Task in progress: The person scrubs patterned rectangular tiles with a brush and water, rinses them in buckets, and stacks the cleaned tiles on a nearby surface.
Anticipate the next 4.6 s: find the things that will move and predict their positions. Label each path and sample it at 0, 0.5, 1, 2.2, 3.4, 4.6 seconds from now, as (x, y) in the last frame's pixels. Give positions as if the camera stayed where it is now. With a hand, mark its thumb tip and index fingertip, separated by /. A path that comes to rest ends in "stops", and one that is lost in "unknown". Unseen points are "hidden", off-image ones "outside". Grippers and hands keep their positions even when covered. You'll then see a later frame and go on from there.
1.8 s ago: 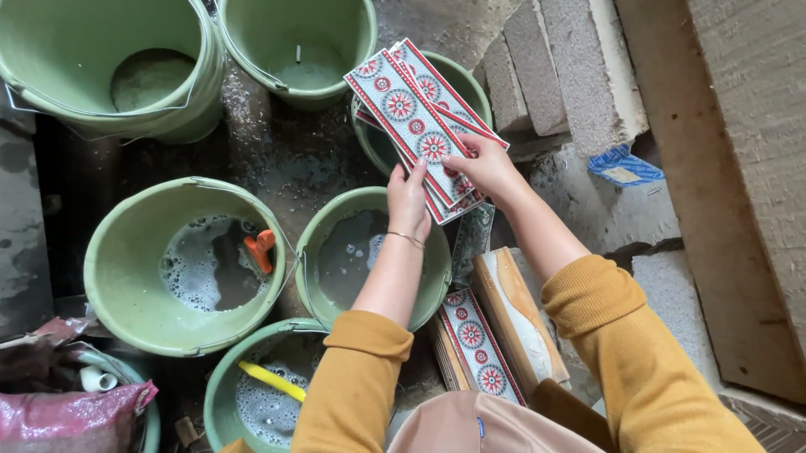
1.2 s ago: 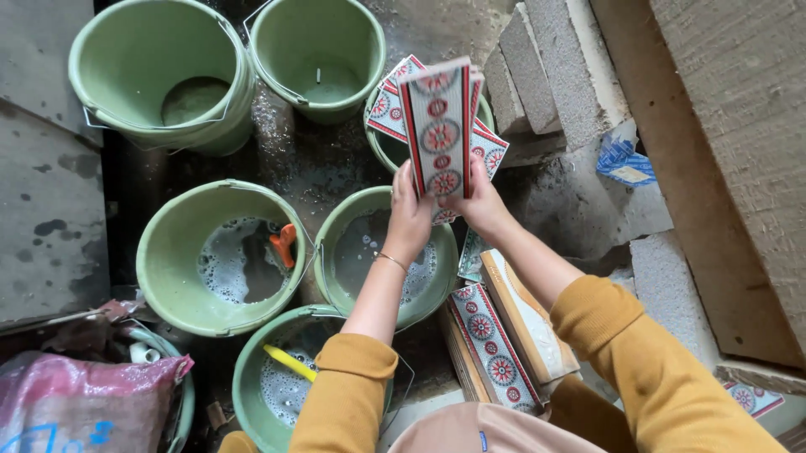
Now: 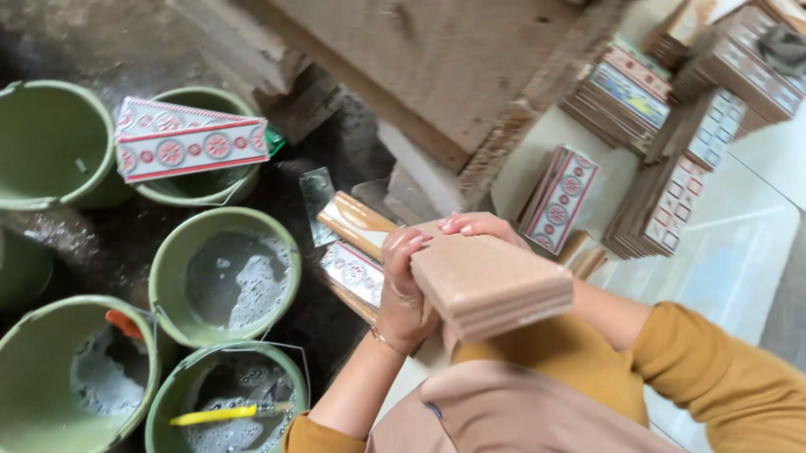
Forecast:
bunch of red medallion-patterned tiles: (485, 277) (602, 204) (582, 195) (576, 195) (582, 183) (582, 183)
wood-grain wave-patterned tile: (581, 257) (581, 257) (581, 257) (581, 257) (585, 260) (614, 278)
small stack of tiles with wood-grain top: hidden hidden (612, 228) (612, 228) (612, 228) (590, 255)
left hand: (446, 284)/(419, 239) (573, 221)/(567, 181) (562, 235)/(552, 195) (550, 242)/(532, 211) (543, 243)/(530, 225) (575, 302)/(567, 276)
right hand: (486, 277)/(463, 233) (569, 238)/(606, 207) (588, 200)/(597, 194) (584, 215)/(598, 208) (557, 283)/(601, 265) (569, 314)/(571, 292)

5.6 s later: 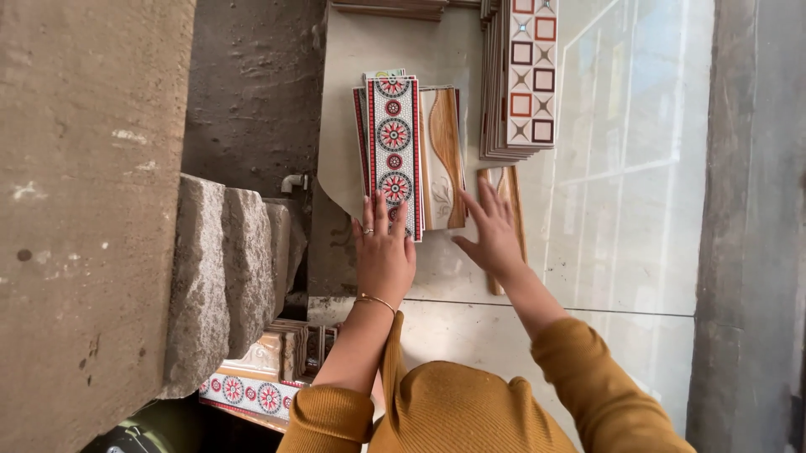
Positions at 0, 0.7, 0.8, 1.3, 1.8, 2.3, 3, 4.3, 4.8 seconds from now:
bunch of red medallion-patterned tiles: hidden hidden hidden hidden outside outside outside outside (426, 210)
wood-grain wave-patterned tile: (502, 226) (487, 239) (471, 222) (442, 158) (431, 209) (431, 209) (431, 209) (431, 209) hidden
left hand: (408, 239)/(404, 203) (405, 256)/(399, 222) (406, 256)/(401, 221) (404, 250)/(394, 214) (310, 367)/(302, 341) outside outside outside (395, 285)/(387, 221)
right hand: (455, 241)/(456, 190) (471, 287)/(513, 233) (461, 272)/(493, 224) (445, 189)/(459, 151) (266, 375)/(255, 378) outside outside outside (427, 219)/(452, 186)

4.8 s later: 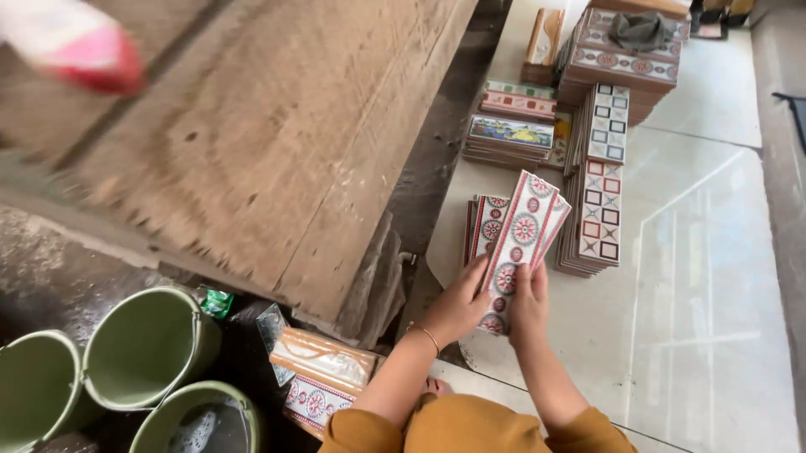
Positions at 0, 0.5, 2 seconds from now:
left hand: (493, 292)/(494, 254) (516, 309)/(516, 274) (496, 314)/(498, 281)
right hand: (521, 255)/(538, 245) (544, 256)/(555, 250) (516, 269)/(537, 245)

